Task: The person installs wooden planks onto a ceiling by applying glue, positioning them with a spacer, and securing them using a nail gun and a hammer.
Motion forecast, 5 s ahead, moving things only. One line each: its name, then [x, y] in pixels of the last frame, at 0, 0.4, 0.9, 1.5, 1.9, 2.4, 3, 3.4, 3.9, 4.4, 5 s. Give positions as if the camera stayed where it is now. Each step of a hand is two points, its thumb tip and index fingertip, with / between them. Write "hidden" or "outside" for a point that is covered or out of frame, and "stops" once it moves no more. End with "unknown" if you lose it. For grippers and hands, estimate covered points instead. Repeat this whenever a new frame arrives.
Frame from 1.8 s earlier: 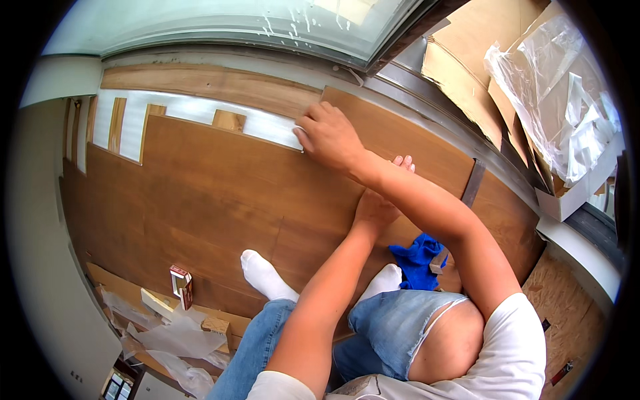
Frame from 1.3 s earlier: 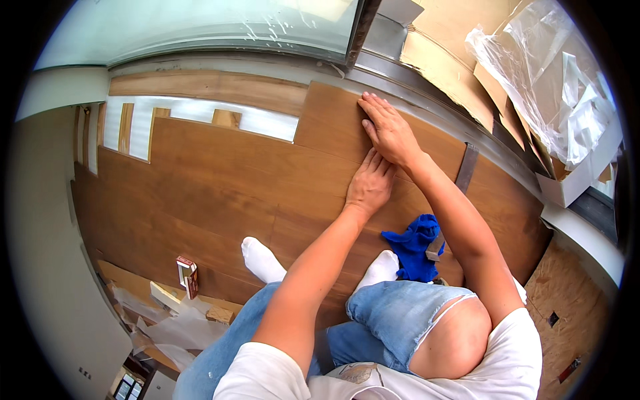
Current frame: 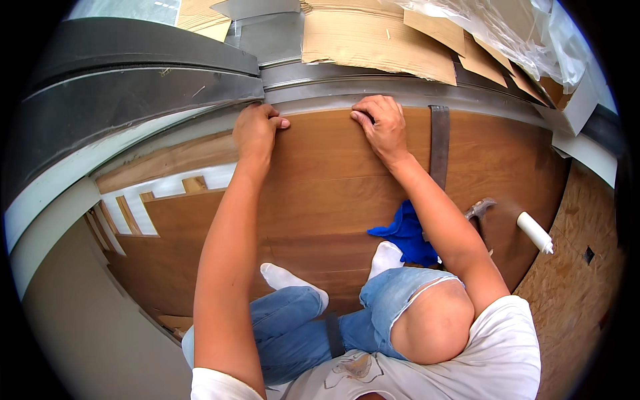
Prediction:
yellow pneumatic nail gun: hidden hidden hidden [463, 256] [463, 256] [463, 256] [463, 256] [463, 256] [463, 256] [450, 258] [475, 254]
left hand: [285, 120]/[274, 115] [317, 119]/[325, 109] [343, 100]/[347, 90] [332, 101]/[337, 97] [347, 122]/[353, 112] [347, 125]/[354, 109] [343, 128]/[350, 113] [341, 125]/[349, 111] [343, 111]/[354, 95] [331, 212]/[336, 177] [198, 266]/[188, 258]
right hand: [355, 113]/[358, 109] [355, 113]/[358, 112] [357, 114]/[360, 112] [360, 122]/[362, 120] [366, 132]/[368, 134] [360, 132]/[364, 134] [357, 133]/[361, 132] [354, 130]/[361, 133] [405, 182]/[402, 178] [429, 268]/[458, 267] [458, 280]/[477, 264]

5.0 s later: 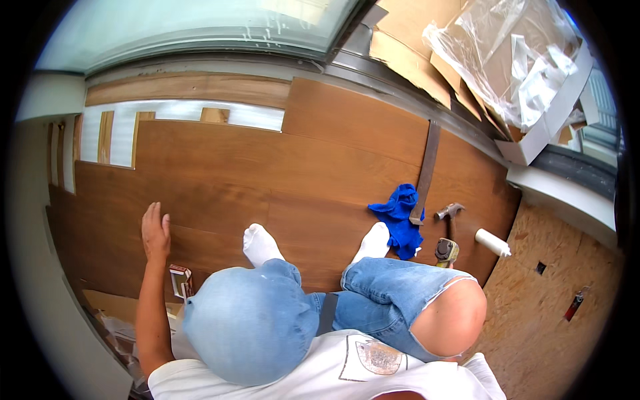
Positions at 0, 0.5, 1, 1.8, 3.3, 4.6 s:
yellow pneumatic nail gun: [446, 253] [421, 114] [305, 70] [304, 73] [389, 99] [487, 160]
left hand: [166, 219]/[157, 207] [151, 219]/[138, 220] [150, 228]/[139, 225] [148, 229]/[137, 224] [149, 230]/[138, 225] [345, 110]/[351, 98]
right hand: [434, 272]/[449, 261] [417, 147]/[422, 140] [302, 83]/[309, 81] [305, 80]/[309, 80] [388, 120]/[395, 116] [487, 162]/[485, 168]

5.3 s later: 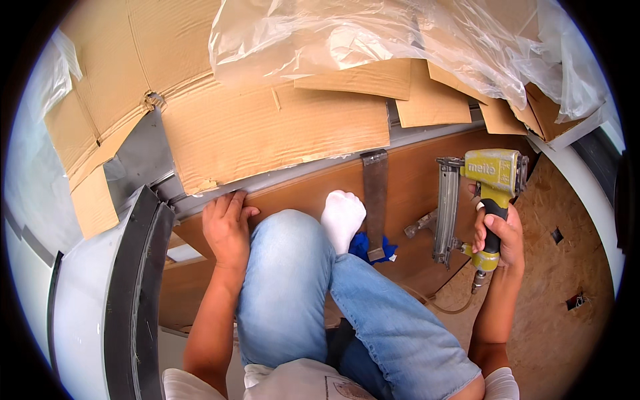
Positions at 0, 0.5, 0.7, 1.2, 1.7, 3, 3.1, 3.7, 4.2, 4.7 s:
yellow pneumatic nail gun: [488, 190] [496, 198] [498, 200] [489, 195] [477, 186] [456, 180] [461, 178] [518, 168] [501, 148] [504, 150]
left hand: [253, 208]/[243, 194] [252, 217]/[241, 203] [248, 220]/[242, 212] [287, 219]/[293, 190] [315, 190]/[322, 157] [461, 112]/[470, 112] [467, 115]/[473, 114] [486, 97]/[475, 84] [467, 110]/[456, 97] [502, 95]/[485, 103]
right hand: [489, 216]/[474, 190] [495, 223]/[483, 198] [491, 226]/[482, 203] [482, 229]/[473, 204] [474, 228]/[463, 205] [449, 211]/[445, 206] [457, 208]/[452, 202] [519, 198]/[506, 178] [506, 182]/[491, 171] [504, 176]/[499, 176]

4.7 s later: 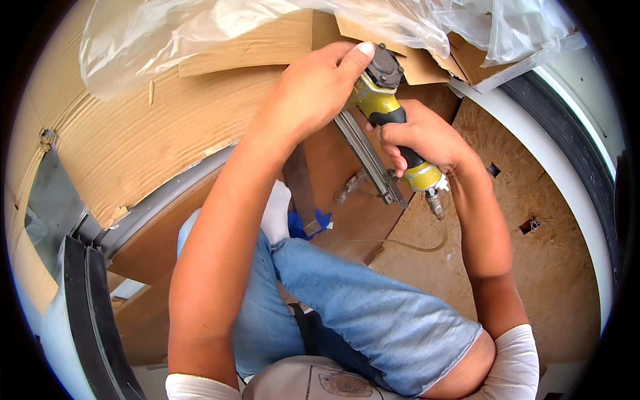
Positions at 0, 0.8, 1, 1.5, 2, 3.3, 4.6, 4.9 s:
yellow pneumatic nail gun: [382, 110] [390, 107] [403, 132] [382, 182] [376, 206] [163, 247] [154, 235] [157, 223]
left hand: [368, 49]/[357, 60] [374, 58]/[364, 54] [182, 203]/[189, 188] [163, 214]/[147, 203] [154, 204]/[147, 199] [115, 293]/[105, 252] [101, 165]/[118, 150] [111, 157]/[126, 141]
right hand: [385, 139]/[381, 139] [393, 139]/[400, 147] [400, 171]/[388, 140] [366, 212]/[371, 175] [361, 224]/[362, 208] [179, 260]/[180, 253] [163, 271]/[176, 275] [162, 262]/[178, 266]

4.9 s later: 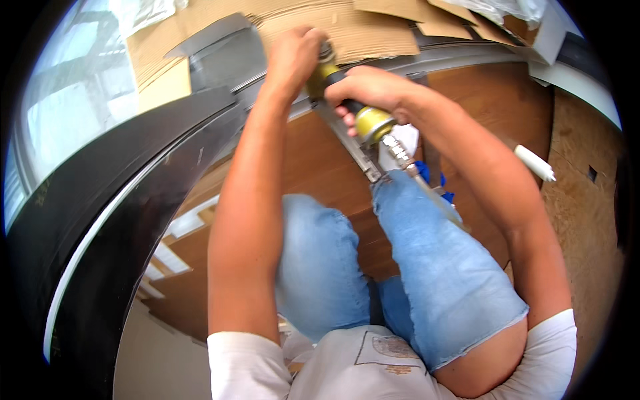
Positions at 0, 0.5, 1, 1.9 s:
yellow pneumatic nail gun: [334, 84] [337, 83] [491, 137] [469, 214]
left hand: [316, 33]/[322, 39] [290, 37]/[299, 36] [265, 128]/[262, 120] [261, 118]/[248, 109]
right hand: [330, 102]/[343, 112] [338, 120]/[346, 124] [477, 160]/[507, 136] [454, 218]/[477, 219]

